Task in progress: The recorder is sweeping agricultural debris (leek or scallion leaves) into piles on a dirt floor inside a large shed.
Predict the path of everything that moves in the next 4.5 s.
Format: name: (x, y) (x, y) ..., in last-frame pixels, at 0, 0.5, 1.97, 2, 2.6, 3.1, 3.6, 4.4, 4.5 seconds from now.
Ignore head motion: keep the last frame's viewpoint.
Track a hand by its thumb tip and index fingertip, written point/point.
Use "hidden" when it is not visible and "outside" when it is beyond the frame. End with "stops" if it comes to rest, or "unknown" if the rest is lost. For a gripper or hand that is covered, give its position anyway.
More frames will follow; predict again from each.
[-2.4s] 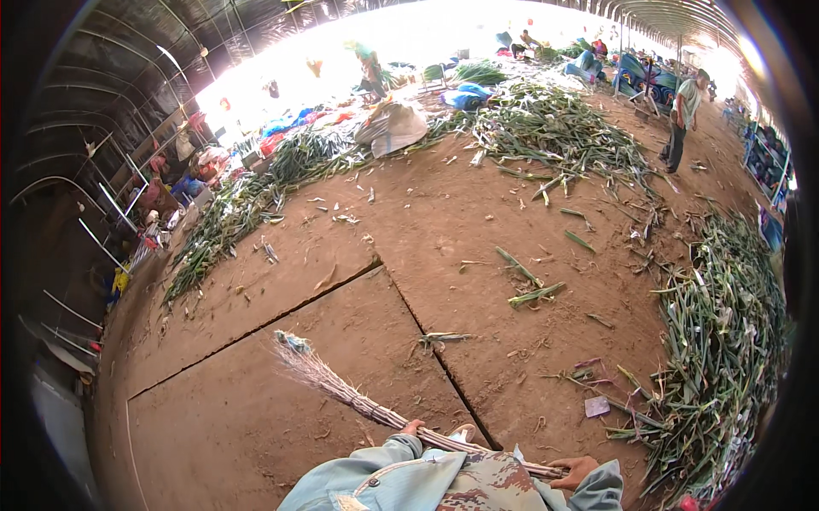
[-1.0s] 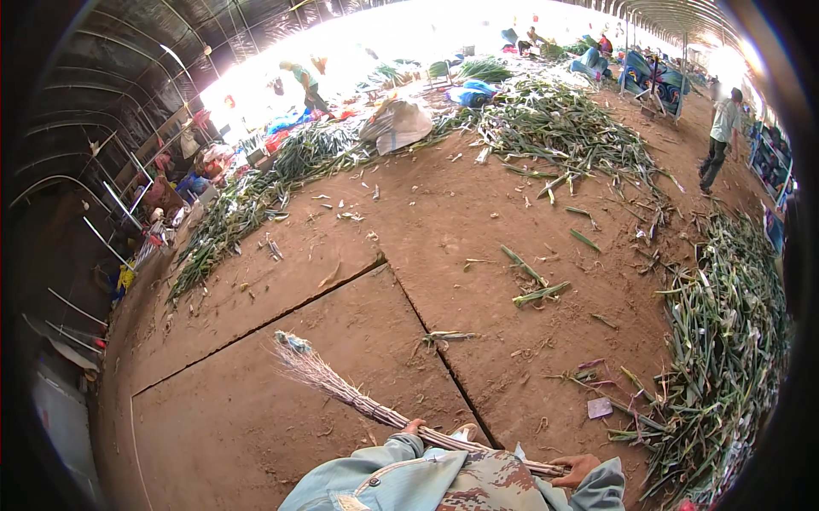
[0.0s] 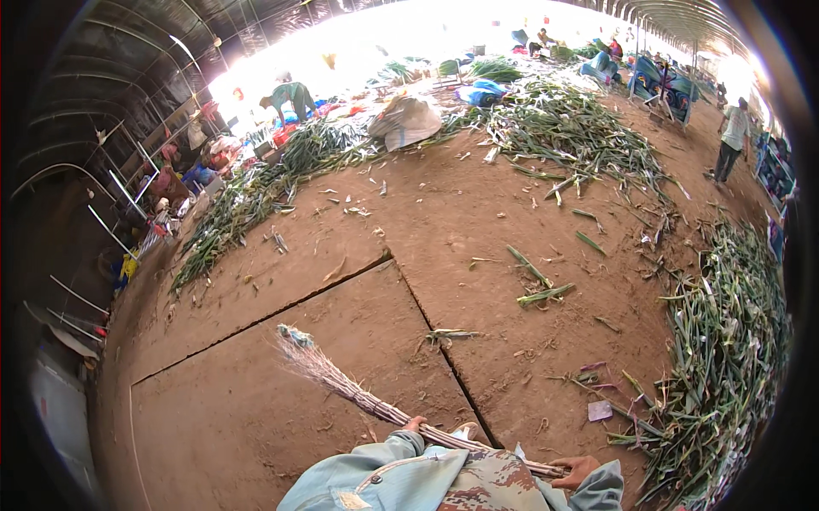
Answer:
twig broom: (386, 413) (382, 413) (378, 395) (378, 394) (379, 391) stops
left hand: (421, 416)/(424, 422) (419, 419)/(420, 425) (416, 403)/(420, 409) stops

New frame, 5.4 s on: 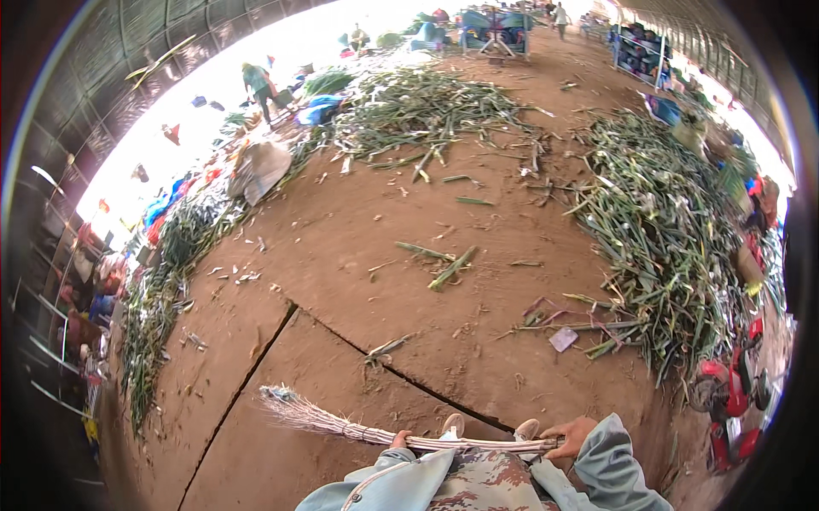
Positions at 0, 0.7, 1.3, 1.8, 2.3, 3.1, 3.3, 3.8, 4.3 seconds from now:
twig broom: (385, 438) (529, 386) (493, 330) (522, 286) (603, 302) (496, 400) (529, 400) (645, 398) (615, 377)
left hand: (408, 424)/(411, 430) (529, 384)/(530, 389) (498, 346)/(495, 351) (530, 315)/(524, 320) (606, 348)/(598, 350) (507, 418)/(499, 418) (534, 418)/(530, 421) (639, 428)/(628, 432) (612, 413)/(605, 416)
right hand: (545, 458)/(544, 437) (677, 432)/(677, 410) (635, 412)/(631, 397) (632, 378)/(631, 368) (634, 451)/(646, 435) (631, 478)/(630, 462) (644, 499)/(644, 484) outside outside

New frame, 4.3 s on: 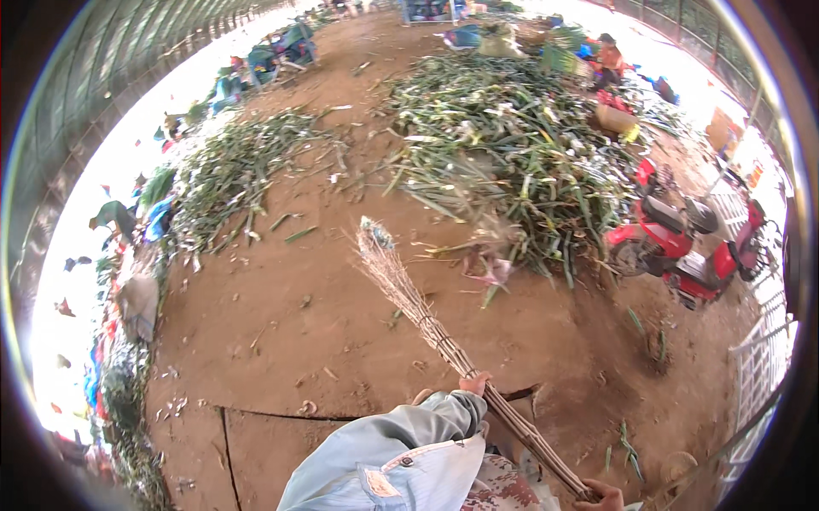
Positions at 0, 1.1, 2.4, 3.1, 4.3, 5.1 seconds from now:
twig broom: (448, 347) (266, 296) (203, 345) (172, 337) (152, 358) (153, 358)
left hand: (487, 372)/(484, 376) (312, 301)/(317, 306) (229, 339)/(234, 339) (196, 331)/(200, 330) (175, 349)/(180, 348) (174, 350)/(181, 350)
right hand: (576, 493)/(585, 472) (385, 236)/(387, 231) (248, 238)/(253, 241) (198, 231)/(201, 236) (162, 255)/(163, 259) (166, 259)/(168, 264)

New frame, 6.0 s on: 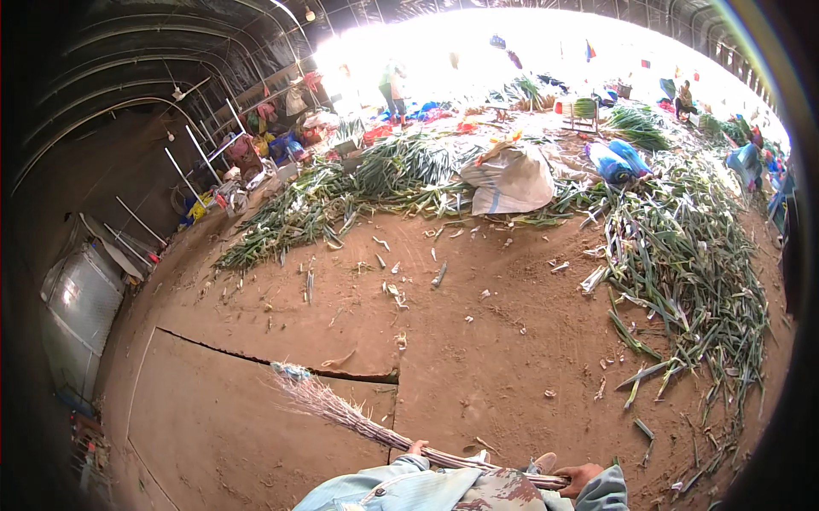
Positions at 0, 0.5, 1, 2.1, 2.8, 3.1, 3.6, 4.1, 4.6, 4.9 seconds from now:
right hand: (560, 492)/(561, 475) (557, 498)/(559, 481) (551, 504)/(555, 486) (546, 506)/(554, 488) (547, 508)/(555, 489) stops

